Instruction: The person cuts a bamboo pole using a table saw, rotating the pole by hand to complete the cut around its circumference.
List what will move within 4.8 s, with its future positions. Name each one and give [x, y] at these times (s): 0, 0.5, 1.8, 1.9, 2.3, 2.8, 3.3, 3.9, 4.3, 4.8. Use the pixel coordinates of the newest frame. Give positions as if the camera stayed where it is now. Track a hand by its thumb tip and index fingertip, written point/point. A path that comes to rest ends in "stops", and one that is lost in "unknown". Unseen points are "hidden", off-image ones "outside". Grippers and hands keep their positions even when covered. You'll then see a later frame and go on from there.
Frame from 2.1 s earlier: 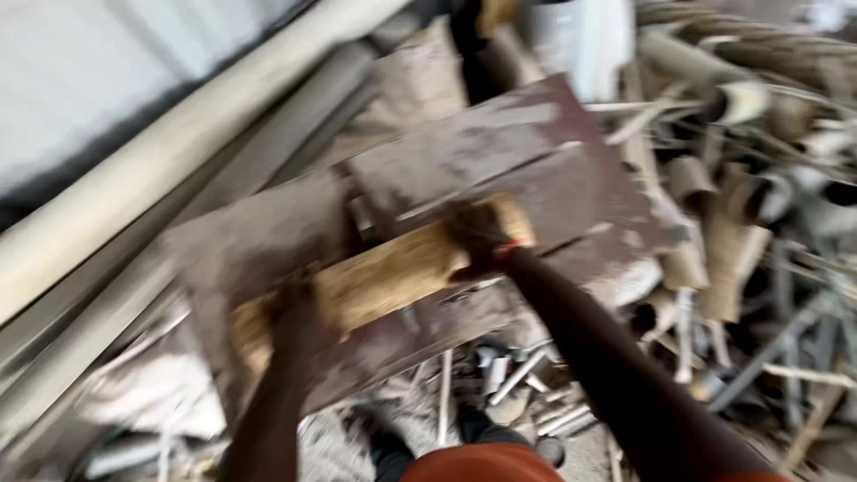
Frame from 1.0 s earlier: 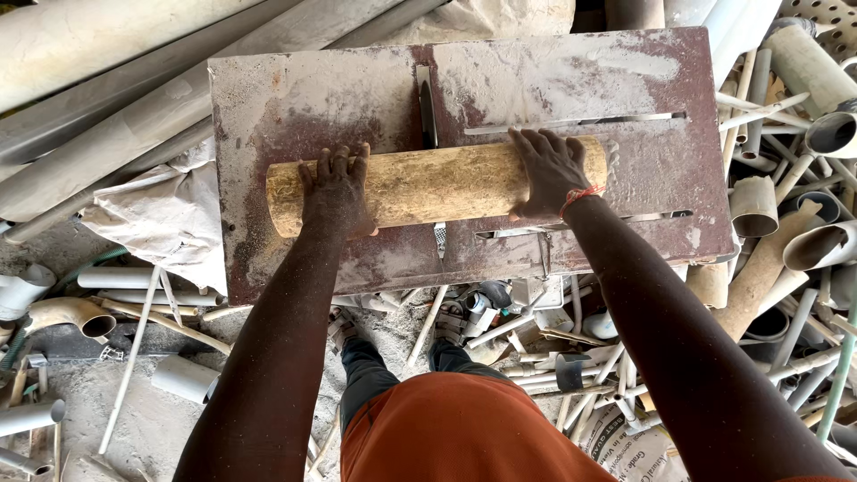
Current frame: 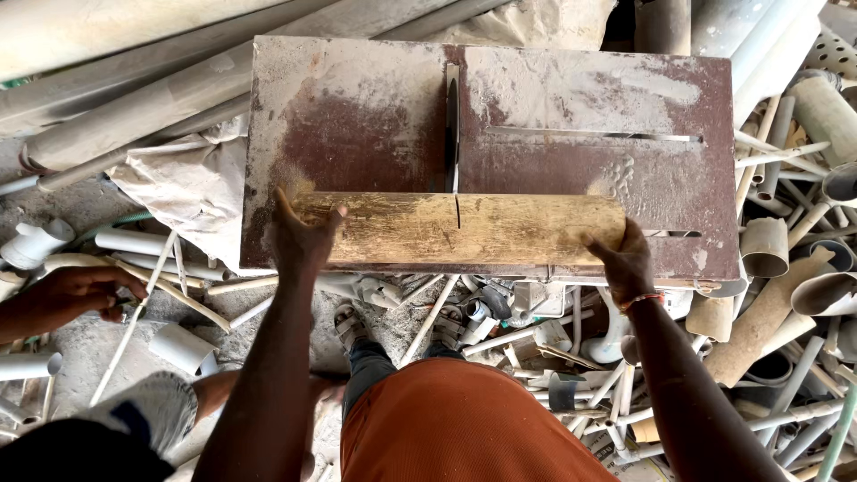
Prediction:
yellowish bamboo-like tube: [454, 229] [459, 211] stops
left hand: [342, 203]/[271, 182] [341, 217]/[291, 199] [341, 225]/[287, 202] stops
right hand: [581, 239]/[614, 218] [585, 237]/[600, 220] [595, 200]/[602, 191] [594, 201]/[601, 191] [591, 202]/[599, 189] [590, 200]/[598, 191] [590, 200]/[599, 190] [590, 197]/[599, 186] [590, 196]/[599, 186] [590, 195]/[606, 186]

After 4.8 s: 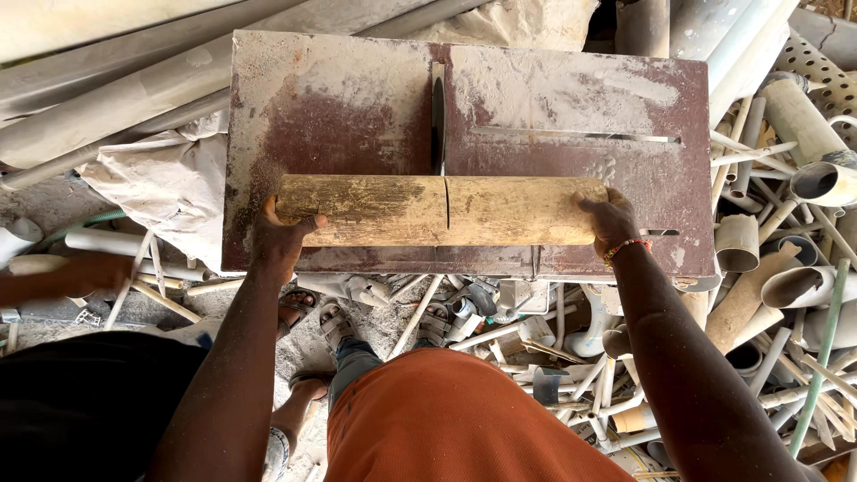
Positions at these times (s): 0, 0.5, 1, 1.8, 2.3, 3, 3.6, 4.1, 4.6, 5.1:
yellowish bamboo-like tube: [443, 210] [443, 209] [444, 209] [442, 211] [443, 211] [443, 213] [444, 218] [451, 250] [449, 235] [446, 264]
left hand: [325, 223]/[269, 200] [326, 221]/[272, 199] [326, 219]/[271, 195] [324, 215]/[282, 195] [323, 216]/[279, 196] [324, 213]/[287, 196] [322, 234]/[284, 215] [321, 251]/[307, 241] [316, 242]/[293, 219] [325, 295]/[313, 276]
right hand: [577, 195]/[593, 186] [578, 194]/[601, 189] [579, 193]/[587, 185] [577, 191]/[593, 190] [579, 188]/[592, 187] [581, 190]/[589, 186] [582, 211]/[596, 199] [575, 283]/[584, 263] [586, 247]/[596, 238] [566, 305]/[572, 289]

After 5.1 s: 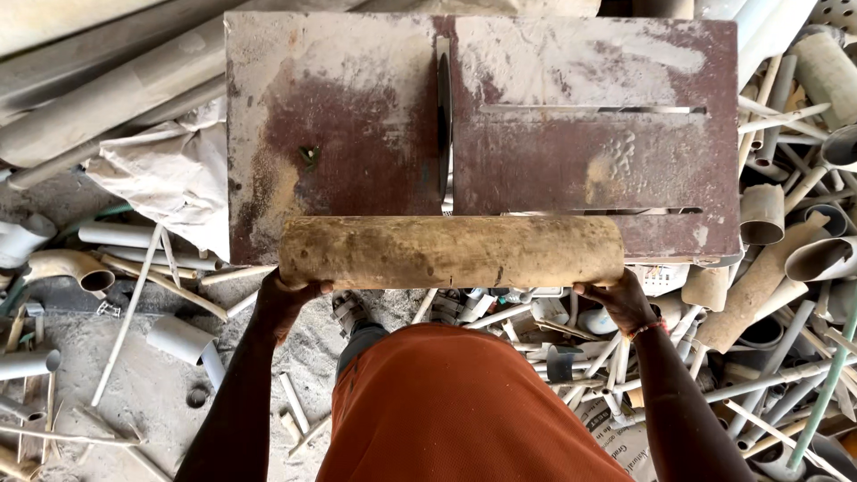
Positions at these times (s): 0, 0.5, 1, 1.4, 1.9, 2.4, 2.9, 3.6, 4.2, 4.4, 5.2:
yellowish bamboo-like tube: [451, 252] [450, 254] [452, 263] [446, 271] [452, 261] [443, 203] stops
left hand: [329, 288]/[316, 269] [335, 301]/[324, 295] [328, 291]/[319, 280] [325, 306]/[322, 299] [329, 297]/[324, 292] [324, 231]/[302, 210] [331, 199]/[283, 180] [361, 237]/[336, 171] [369, 231]/[340, 161] [371, 232]/[345, 161] [366, 234]/[345, 165]
right hand: [577, 290]/[584, 273] [570, 290]/[579, 279] [571, 291]/[582, 276] [587, 289]/[586, 261] [589, 277]/[591, 255] [579, 201]/[586, 184] [589, 176]/[596, 175] [549, 201]/[587, 145] [514, 234]/[552, 164] stops

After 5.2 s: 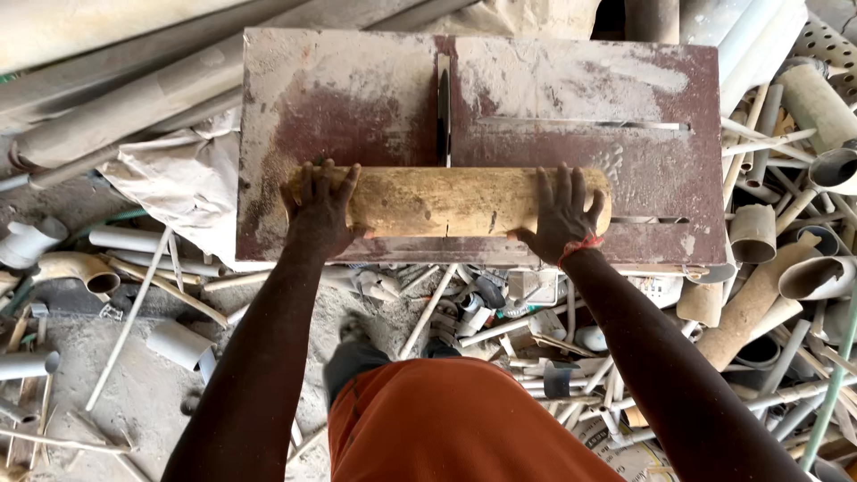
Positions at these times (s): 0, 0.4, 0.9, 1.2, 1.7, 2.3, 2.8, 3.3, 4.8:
left hand: [370, 235]/[354, 168] [372, 237]/[357, 168] [368, 233]/[360, 167] [373, 233]/[368, 169] [379, 236]/[378, 175] [383, 229]/[385, 169] stops

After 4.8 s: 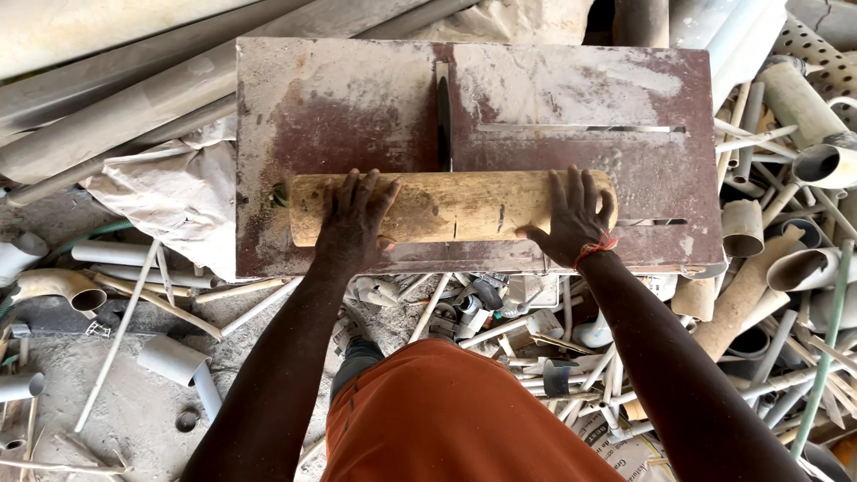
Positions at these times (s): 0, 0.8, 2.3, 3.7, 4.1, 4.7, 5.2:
yellowish bamboo-like tube: [453, 208] [453, 206] [452, 204] [452, 200] [448, 224] [455, 239] [456, 273]
left hand: [393, 246]/[395, 181] [391, 244]/[395, 180] [388, 241]/[394, 178] [395, 235]/[401, 174] [393, 260]/[391, 182] [340, 250]/[299, 224] [335, 312]/[324, 299]
right hand: [518, 232]/[558, 170] [518, 232]/[557, 169] [516, 228]/[556, 166] [518, 222]/[553, 157] [526, 239]/[552, 184] [588, 246]/[604, 218] [588, 288]/[585, 277]

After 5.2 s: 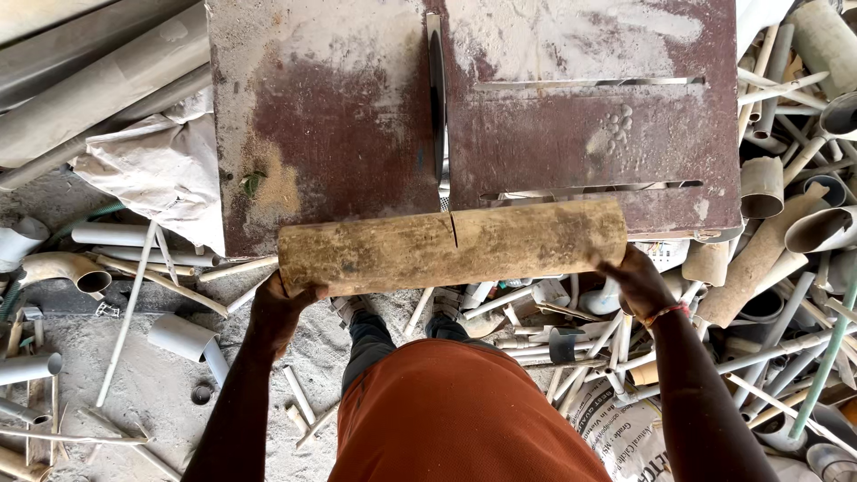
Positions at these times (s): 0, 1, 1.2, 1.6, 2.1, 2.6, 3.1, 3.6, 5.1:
yellowish bamboo-like tube: [453, 248] [456, 260] [456, 235] [452, 217] [451, 226] [447, 205] [446, 190] stops
left hand: [326, 292]/[315, 278] [318, 275]/[303, 263] [310, 225]/[266, 201] [312, 225]/[299, 231] [337, 260]/[272, 209] [334, 233]/[270, 188] [332, 206]/[268, 166] [330, 196]/[269, 154] [365, 235]/[348, 158]
right hand: [592, 260]/[589, 248] [603, 252]/[608, 239] [609, 213]/[610, 202] [599, 212]/[607, 198] [597, 217]/[609, 203] [593, 191]/[604, 183] [594, 159]/[600, 163] [592, 149]/[601, 159] [533, 233]/[562, 143]

